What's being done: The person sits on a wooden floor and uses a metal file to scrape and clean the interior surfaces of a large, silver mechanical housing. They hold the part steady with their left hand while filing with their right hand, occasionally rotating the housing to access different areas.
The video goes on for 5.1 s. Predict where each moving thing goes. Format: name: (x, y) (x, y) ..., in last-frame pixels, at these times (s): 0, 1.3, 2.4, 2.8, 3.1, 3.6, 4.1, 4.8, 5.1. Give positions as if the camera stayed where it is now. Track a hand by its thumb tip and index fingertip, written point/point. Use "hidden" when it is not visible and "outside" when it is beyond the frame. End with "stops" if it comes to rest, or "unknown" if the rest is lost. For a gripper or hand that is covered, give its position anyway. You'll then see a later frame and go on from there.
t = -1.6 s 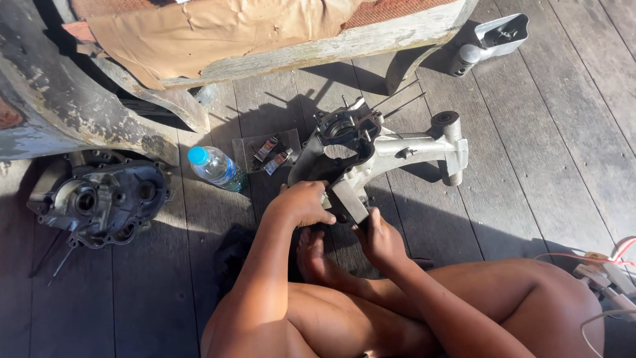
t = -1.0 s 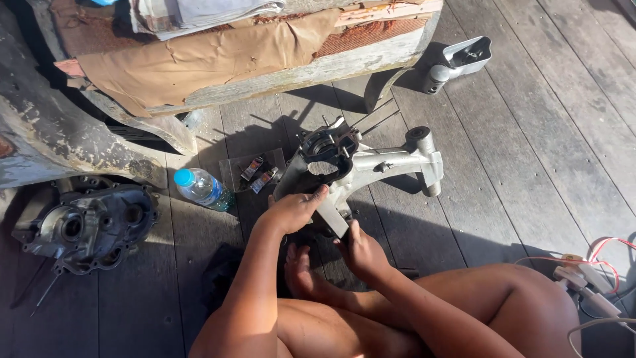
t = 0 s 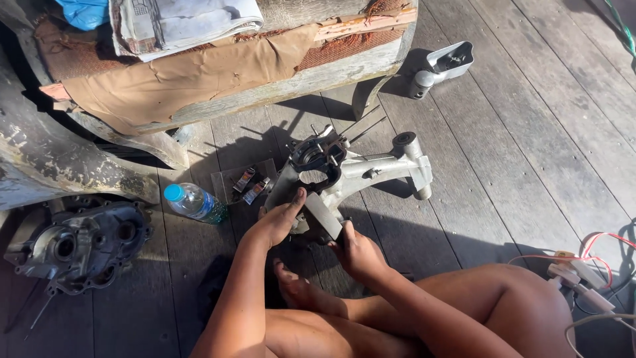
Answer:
left hand: (302, 190)/(296, 205) (318, 224)/(298, 214) (315, 226)/(299, 218) (317, 225)/(297, 222) (313, 224)/(299, 217) (307, 226)/(292, 208) (309, 219)/(291, 223) (316, 218)/(296, 208) (315, 218)/(297, 210)
right hand: (333, 246)/(344, 232) (384, 220)/(405, 216) (392, 210)/(396, 216) (391, 216)/(389, 222) (381, 218)/(381, 227) (377, 219)/(379, 227) (372, 225)/(370, 231) (379, 217)/(384, 227) (375, 215)/(383, 227)

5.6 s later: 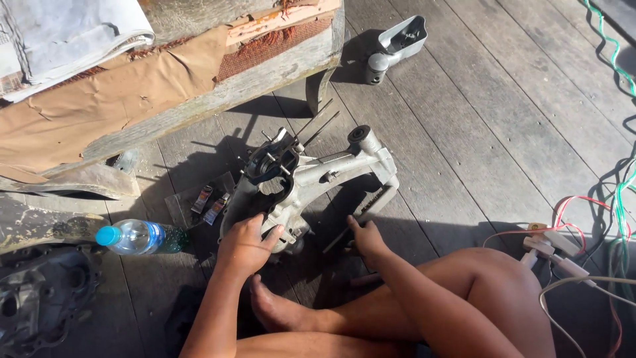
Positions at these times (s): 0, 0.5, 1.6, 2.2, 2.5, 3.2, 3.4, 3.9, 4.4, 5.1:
left hand: (279, 229)/(264, 225) (280, 230)/(265, 225) (281, 228)/(266, 219) (282, 227)/(265, 216) (282, 226)/(266, 217) (282, 227)/(268, 228) (282, 225)/(267, 230) (285, 225)/(270, 229) (285, 233)/(268, 215) (289, 232)/(274, 214)
right hand: (349, 213)/(359, 224) (357, 203)/(365, 213) (347, 205)/(359, 206) (340, 212)/(353, 208) (361, 198)/(370, 202) (358, 198)/(371, 197) (357, 201)/(369, 200) (346, 212)/(367, 195) (361, 196)/(373, 195) (369, 205)/(368, 173)

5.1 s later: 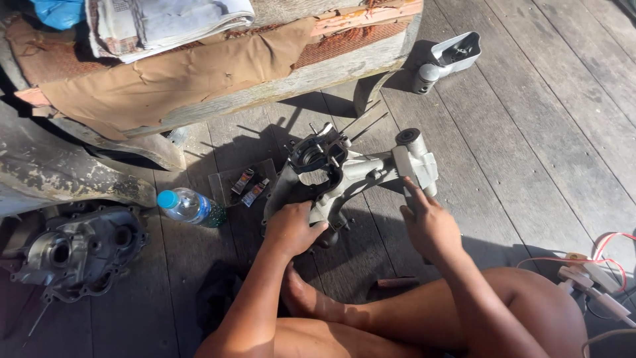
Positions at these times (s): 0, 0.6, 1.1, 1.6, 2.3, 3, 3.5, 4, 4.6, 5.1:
left hand: (325, 226)/(309, 208) (327, 224)/(311, 220) (327, 224)/(310, 223) (329, 227)/(312, 225) (334, 231)/(315, 228) (331, 241)/(322, 227) (336, 245)/(327, 222) (346, 243)/(332, 213) stops
right hand: (405, 210)/(407, 180) (424, 181)/(415, 165) (400, 177)/(390, 146) (423, 180)/(411, 162) (425, 186)/(414, 166) (473, 242)/(459, 219) (474, 244)/(466, 222) (449, 225)/(439, 203) (442, 214)/(435, 203) (433, 217)/(436, 211)

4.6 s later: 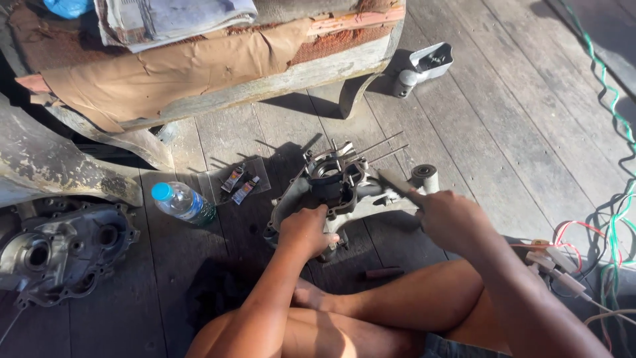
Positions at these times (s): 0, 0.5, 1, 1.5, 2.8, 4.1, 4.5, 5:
left hand: (338, 237)/(322, 210) (336, 235)/(320, 212) (338, 234)/(320, 211) (333, 236)/(322, 215) (327, 243)/(316, 231) (317, 246)/(314, 224) (323, 243)/(308, 232) (324, 240)/(309, 227)
right hand: (423, 207)/(417, 198) (416, 210)/(418, 206) (424, 206)/(427, 211) (422, 208)/(420, 205) (395, 237)/(386, 199) (347, 248)/(347, 225) (404, 274)/(403, 234) (401, 235)/(399, 198)

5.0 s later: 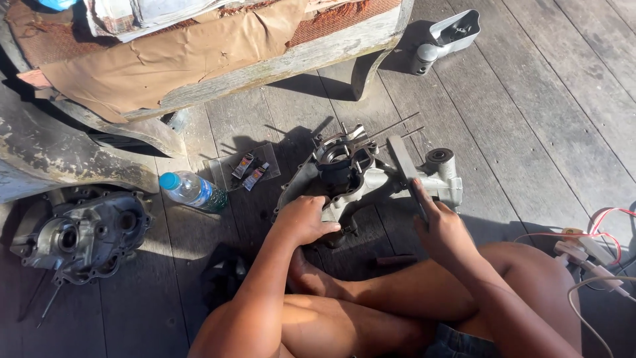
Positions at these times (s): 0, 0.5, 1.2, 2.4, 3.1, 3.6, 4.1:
left hand: (336, 228)/(322, 215) (341, 210)/(323, 201) (330, 184)/(327, 188) (300, 198)/(294, 172) (300, 196)/(296, 176) stops
right hand: (416, 222)/(415, 184) (420, 233)/(424, 192) (380, 219)/(394, 209) (391, 203)/(410, 196) (393, 204)/(416, 197) (386, 217)/(411, 208) (380, 219)/(404, 212)

